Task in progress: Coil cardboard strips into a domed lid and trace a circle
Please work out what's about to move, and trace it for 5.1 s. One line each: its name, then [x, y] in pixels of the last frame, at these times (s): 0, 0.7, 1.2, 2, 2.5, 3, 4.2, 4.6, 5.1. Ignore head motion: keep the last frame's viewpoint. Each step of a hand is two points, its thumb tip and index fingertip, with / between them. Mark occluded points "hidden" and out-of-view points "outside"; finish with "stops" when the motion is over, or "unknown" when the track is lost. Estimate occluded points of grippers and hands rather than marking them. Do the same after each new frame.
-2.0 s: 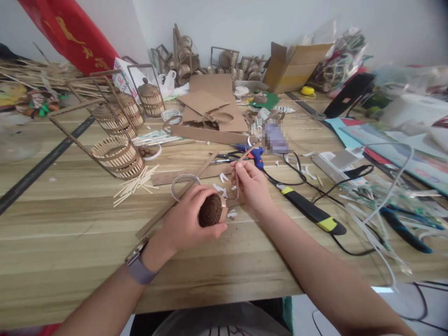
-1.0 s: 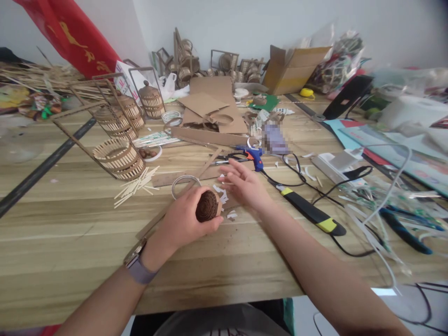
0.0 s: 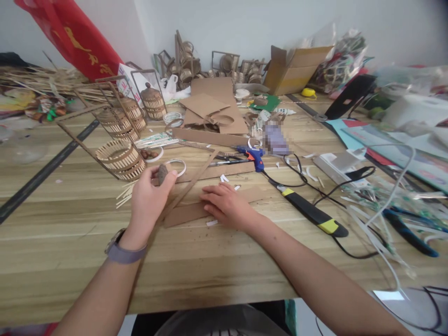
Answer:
coiled cardboard disc: [160, 175] [183, 190] [186, 193] [198, 196] [202, 198] [200, 203] [200, 205] [205, 210] [205, 212]
long narrow cardboard strip: [188, 188] [203, 182] [204, 177] [260, 155] [265, 154] [265, 151] [245, 155] [214, 159] [206, 155]
wide flat cardboard piece: [206, 209] [206, 209] [208, 224] stops
left hand: [174, 171]/[166, 170] [197, 187]/[199, 191] [178, 182]/[193, 177] [203, 198]/[208, 179] [208, 201]/[215, 188] [213, 205]/[217, 193] [209, 210]/[213, 192] [212, 214]/[215, 195] [210, 215]/[210, 203]
right hand: [204, 205]/[199, 200] [199, 214]/[191, 196] [195, 217]/[202, 219] [235, 167]/[234, 173] [236, 169]/[238, 167] [231, 172]/[235, 175] [221, 181]/[221, 181] [212, 186]/[221, 201] [206, 195]/[221, 211]

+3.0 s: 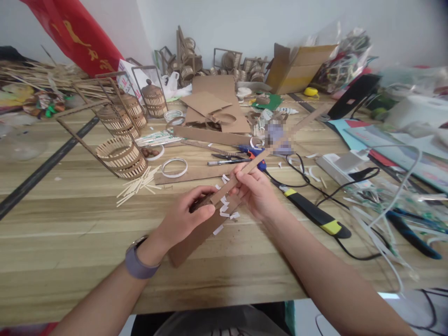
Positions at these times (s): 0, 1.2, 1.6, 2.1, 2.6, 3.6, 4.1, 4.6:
coiled cardboard disc: [202, 203] [203, 205] [207, 210] [208, 212] [209, 214] [204, 201] [207, 205] [210, 216]
long narrow cardboard strip: [270, 150] [248, 154] [217, 158] [209, 154] [211, 153] [230, 157] [221, 155] [222, 166]
left hand: [216, 205]/[219, 193] [211, 210]/[215, 192] [214, 214]/[218, 195] [213, 215]/[213, 203] [215, 217]/[215, 201] [215, 209]/[207, 186] [213, 219]/[209, 194] [211, 235]/[217, 204]
right hand: [235, 172]/[238, 174] [224, 181]/[224, 181] [215, 185]/[223, 201] [209, 195]/[223, 211] [209, 199]/[220, 208] [217, 186]/[224, 202] [217, 191]/[225, 204] [218, 200]/[225, 207]

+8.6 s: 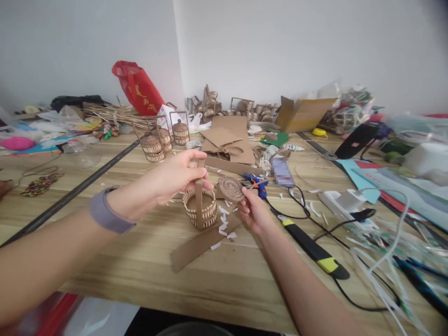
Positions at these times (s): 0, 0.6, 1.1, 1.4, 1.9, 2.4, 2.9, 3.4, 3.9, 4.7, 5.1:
coiled cardboard disc: [231, 189] [216, 192] [202, 193] [198, 195] [218, 189] [236, 191] [243, 186] [240, 187] [240, 187] [231, 188] [213, 204]
long narrow cardboard strip: [258, 183] [258, 168] [243, 168] [239, 170] [248, 173] [258, 185] hidden hidden hidden [267, 183] [252, 187]
open stick-and-cardboard basket with handle: [200, 209] [201, 211] [201, 211] [201, 211] [201, 211] [200, 202] [203, 162] [196, 167] [201, 166] stops
left hand: [207, 170]/[209, 156] [190, 185]/[187, 166] [196, 205]/[192, 175] [194, 206]/[189, 177] [191, 201]/[184, 176] [197, 156]/[207, 154] [205, 123]/[204, 122] [202, 131]/[199, 128] [208, 128]/[204, 125] [196, 167]/[187, 157] [220, 216]/[209, 182]
right hand: [240, 186]/[244, 199] [223, 184]/[235, 200] [208, 184]/[227, 198] [204, 187]/[223, 200] [222, 183]/[240, 196] [247, 186]/[257, 204] [255, 186]/[261, 202] [251, 186]/[258, 202] [251, 185]/[259, 203] [242, 187]/[250, 206] [218, 202]/[224, 215]

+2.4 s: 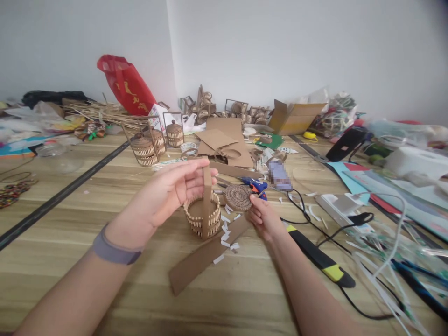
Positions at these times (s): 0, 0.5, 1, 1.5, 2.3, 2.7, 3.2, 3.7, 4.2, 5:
coiled cardboard disc: [238, 198] [245, 192] [241, 194] [241, 193] [233, 195] [214, 213] [213, 220] [215, 215] [212, 220] [212, 220]
long narrow cardboard strip: [261, 191] hidden hidden hidden [271, 190] [256, 194] [250, 184] [254, 185] [249, 184] [241, 196]
open stick-and-cardboard basket with handle: [204, 215] [203, 168] [194, 171] [199, 170] stops
left hand: [200, 163]/[210, 160] [206, 126]/[205, 125] [201, 134]/[198, 131] [207, 131]/[203, 127] [196, 174]/[186, 163] [222, 225]/[209, 189] [213, 225]/[219, 207] [216, 222]/[220, 201] [211, 227]/[216, 207] [211, 226]/[219, 213]
right hand: [250, 193]/[260, 211] [258, 192]/[263, 208] [254, 192]/[261, 208] [254, 191]/[262, 209] [245, 194]/[254, 213] [221, 211]/[227, 224] [213, 221]/[223, 232] [220, 214]/[226, 227] [214, 224]/[222, 234] [215, 222]/[219, 232]

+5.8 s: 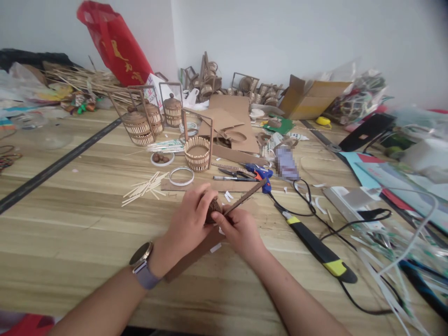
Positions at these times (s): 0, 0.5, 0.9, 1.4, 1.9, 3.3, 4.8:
coiled cardboard disc: [212, 209] [211, 207] [210, 208] [186, 188] [214, 224] [222, 236] [222, 235]
long narrow cardboard strip: [244, 198] [244, 198] [242, 199] [208, 169] [258, 230] [271, 260] [268, 258]
white tape roll: [181, 176] [181, 176] [181, 176] [178, 173] [213, 190] [220, 197] [218, 198]
left hand: [210, 212]/[218, 194] [214, 214]/[213, 182] [212, 215]/[213, 189] [199, 197]/[188, 179] [221, 248]/[225, 207] [224, 265]/[231, 214] [221, 256]/[232, 213]
right hand: [213, 212]/[223, 227] [212, 210]/[223, 228] [210, 211]/[222, 229] [209, 214]/[205, 218] [233, 191]/[226, 194] [236, 194]/[231, 189] [238, 197]/[227, 192]

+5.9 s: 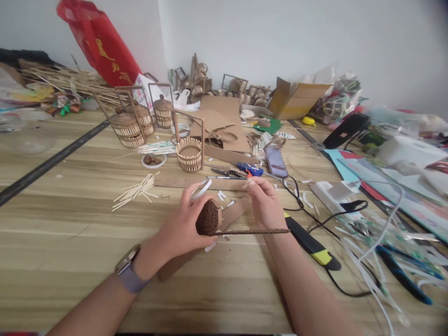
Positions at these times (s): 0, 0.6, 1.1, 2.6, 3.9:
long narrow cardboard strip: [252, 231] [257, 236] [253, 230] [253, 239] [264, 267]
small piece of white tape: [246, 183] [228, 206] [223, 207] [217, 203] [221, 209]
left hand: [213, 236]/[215, 200] [213, 234]/[218, 204] [214, 231]/[219, 204] [211, 229]/[216, 195] [209, 232]/[223, 214]
right hand: [251, 181]/[250, 182] [233, 205]/[229, 205] [223, 212]/[223, 205] [217, 211]/[217, 201] [217, 219]/[214, 190]

